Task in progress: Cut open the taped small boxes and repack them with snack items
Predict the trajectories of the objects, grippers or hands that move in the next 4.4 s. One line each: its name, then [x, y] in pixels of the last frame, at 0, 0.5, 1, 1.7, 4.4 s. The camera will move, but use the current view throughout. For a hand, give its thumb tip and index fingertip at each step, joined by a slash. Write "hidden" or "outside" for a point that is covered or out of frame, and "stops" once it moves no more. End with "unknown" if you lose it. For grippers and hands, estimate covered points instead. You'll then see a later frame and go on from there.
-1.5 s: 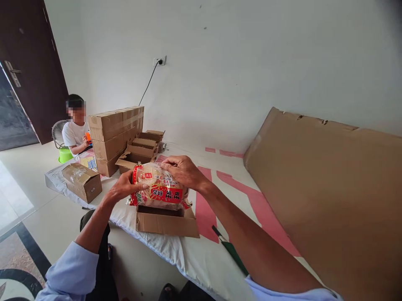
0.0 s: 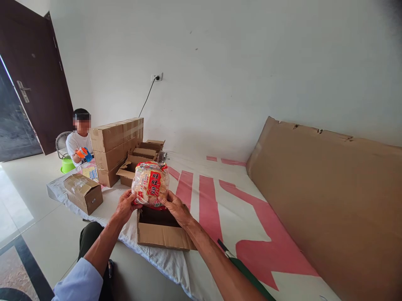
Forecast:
small cardboard box: [162, 227] [162, 227] [165, 224] [136, 216] [141, 169]
clear and red rice cracker bag: [151, 185] [151, 185] [171, 175] [142, 185] hidden
left hand: [139, 191]/[137, 193] [139, 191]/[137, 193] [153, 203]/[149, 193] [118, 223]/[122, 228] [146, 182]/[135, 167]
right hand: [159, 196]/[156, 191] [159, 196]/[157, 192] [181, 188]/[182, 186] [151, 195]/[149, 190] unknown

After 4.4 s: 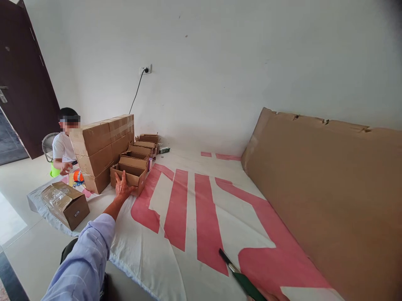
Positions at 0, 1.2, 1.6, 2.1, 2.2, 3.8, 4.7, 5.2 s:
small cardboard box: [129, 175] [121, 185] stops
small taped cardboard box: [65, 205] [67, 211] [92, 222] [129, 238] [136, 243] [147, 242] [149, 243] [148, 239]
green utility knife: hidden hidden hidden hidden hidden hidden [114, 271] [143, 286]
left hand: [136, 187]/[124, 171] [58, 193]/[55, 191] unknown

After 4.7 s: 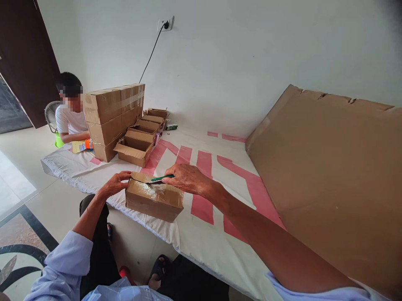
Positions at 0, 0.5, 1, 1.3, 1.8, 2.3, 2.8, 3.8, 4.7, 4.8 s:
small taped cardboard box: [155, 197] [154, 195] [155, 196] [157, 192] [159, 198] [164, 200] [160, 199] [170, 204] stops
red snack bag: hidden hidden [158, 195] [158, 195] [158, 195] [159, 199] [158, 196] [191, 182] [169, 168] [164, 172]
green utility knife: [161, 178] [180, 181] [227, 218] [254, 240] stops
left hand: [133, 187]/[137, 180] [133, 186]/[137, 180] [134, 195]/[141, 174] [135, 203]/[141, 169] [141, 211]/[140, 175] [148, 196]/[145, 178] [132, 181]/[137, 174] [145, 185]/[141, 170] [158, 173]/[157, 169] [156, 168]/[157, 168]
right hand: [166, 179]/[171, 187] [179, 181]/[184, 189] unknown

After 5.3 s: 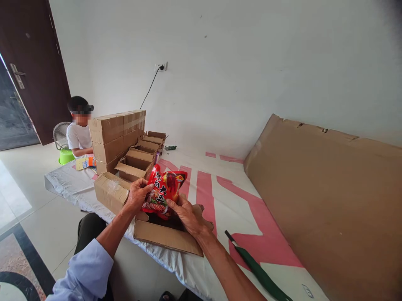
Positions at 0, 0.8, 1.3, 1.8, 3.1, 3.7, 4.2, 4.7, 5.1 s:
small taped cardboard box: [170, 227] [170, 227] [170, 227] [170, 227] [170, 227] [169, 212] [142, 173] [147, 175] [136, 183]
red snack bag: [163, 191] [167, 197] [167, 198] [165, 191] hidden [216, 191] [164, 203] [182, 198] [196, 205]
left hand: [156, 185]/[149, 188] [158, 185]/[151, 188] [158, 184]/[152, 188] [156, 177]/[148, 181] [130, 197]/[133, 191] [144, 217]/[148, 222] [124, 180]/[125, 184] [131, 181]/[133, 183] [125, 191]/[130, 187]
right hand: [164, 198]/[163, 195] [182, 185]/[181, 188] [183, 186]/[180, 188] [175, 194]/[169, 194] unknown

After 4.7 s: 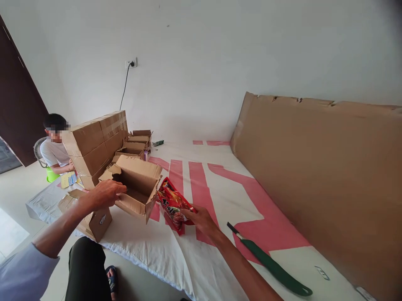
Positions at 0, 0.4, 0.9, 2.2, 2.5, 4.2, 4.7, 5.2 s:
small taped cardboard box: [134, 186] [126, 195] [126, 178] [120, 168] [123, 175] stops
red snack bag: [175, 205] [191, 208] [192, 207] [175, 200] [146, 175] [142, 168] hidden hidden
small taped cardboard box: [88, 217] [88, 217] [88, 217] [88, 217] [88, 217] [88, 217] [147, 230] [157, 234]
left hand: [117, 197]/[120, 199] [116, 207]/[120, 201] [118, 186]/[119, 185] [110, 177]/[112, 174] [111, 185]/[112, 183] [68, 193]/[67, 196] [119, 215]/[118, 210] [131, 222]/[129, 213]
right hand: [178, 209]/[181, 213] [197, 212]/[195, 216] [198, 213]/[196, 217] [180, 203]/[180, 209] [148, 177]/[148, 178] unknown

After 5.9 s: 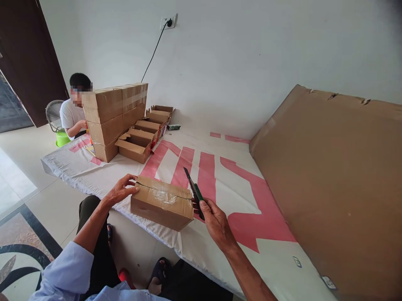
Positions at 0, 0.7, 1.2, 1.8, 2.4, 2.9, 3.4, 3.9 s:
small taped cardboard box: [162, 203] [163, 204] [163, 204] [166, 202] [166, 203] [167, 200] [169, 198] [161, 199]
green utility knife: [197, 195] [189, 185] [170, 182] [172, 179] [175, 181] [235, 182] [234, 229] hidden
left hand: [139, 188]/[138, 181] [141, 193]/[145, 182] [143, 192]/[148, 184] [144, 191]/[148, 181] [145, 192]/[150, 181] [144, 191]/[148, 178] [143, 208]/[148, 170] [138, 208]/[143, 175]
right hand: [200, 199]/[192, 200] [197, 189]/[195, 197] [178, 180]/[180, 190] [179, 177]/[190, 185] [181, 178]/[198, 187] [241, 187]/[236, 190] [233, 230]/[234, 227] [168, 196]/[168, 196]

